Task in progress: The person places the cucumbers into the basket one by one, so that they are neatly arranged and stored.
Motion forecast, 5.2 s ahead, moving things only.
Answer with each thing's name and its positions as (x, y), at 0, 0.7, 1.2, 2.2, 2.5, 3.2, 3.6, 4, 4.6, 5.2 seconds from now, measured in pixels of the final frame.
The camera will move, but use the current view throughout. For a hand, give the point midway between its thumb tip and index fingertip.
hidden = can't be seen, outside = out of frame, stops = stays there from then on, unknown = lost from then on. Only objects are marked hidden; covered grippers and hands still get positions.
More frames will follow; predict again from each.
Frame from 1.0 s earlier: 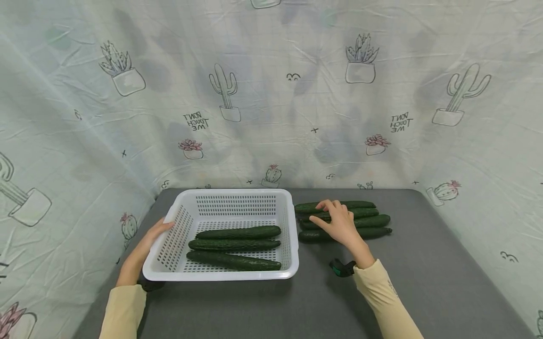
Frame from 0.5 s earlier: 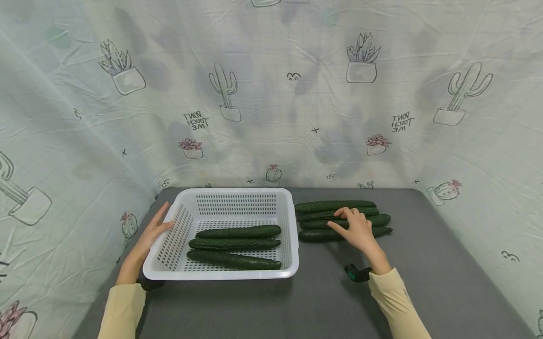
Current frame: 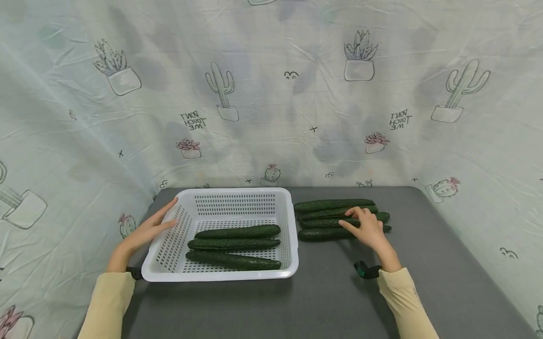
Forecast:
slender dark green cucumber: (344, 233) (344, 233) (343, 232) (345, 232) (346, 230) (349, 226) (354, 218) (356, 212) (349, 205) (331, 199)
right hand: (343, 220) (344, 226) (346, 235) (348, 231) (348, 228) (350, 229) (356, 220) (358, 215) (349, 208) (328, 200)

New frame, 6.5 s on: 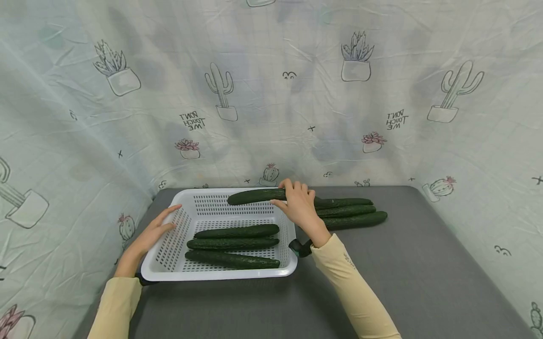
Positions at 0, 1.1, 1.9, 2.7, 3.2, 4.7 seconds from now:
slender dark green cucumber: (278, 194) (240, 204) (238, 206) (238, 216) (238, 221) (237, 221)
right hand: (273, 197) (231, 205) (229, 208) (233, 218) (233, 220) (232, 202)

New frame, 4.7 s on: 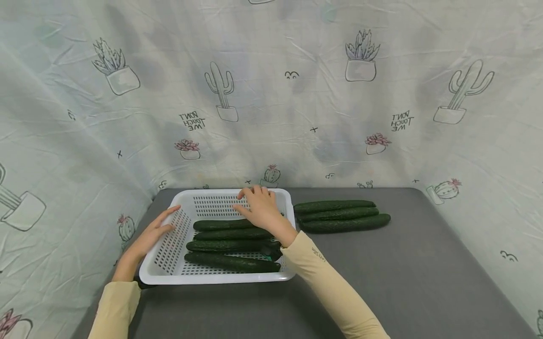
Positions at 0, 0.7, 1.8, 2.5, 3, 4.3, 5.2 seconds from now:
right hand: (232, 204) (255, 205) (302, 212) (329, 221) (340, 226) (339, 230) (341, 225)

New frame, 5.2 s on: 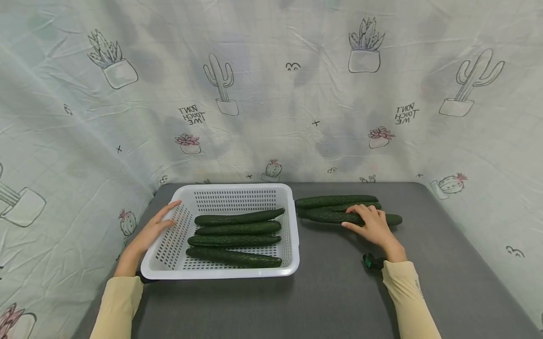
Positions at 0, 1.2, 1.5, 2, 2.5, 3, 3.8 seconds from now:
thick dark green cucumber: (350, 218) (359, 205) (349, 201) (329, 198) (308, 199) (283, 201) (256, 209)
right hand: (344, 220) (346, 204) (336, 200) (315, 199) (292, 199) (269, 201) (240, 209)

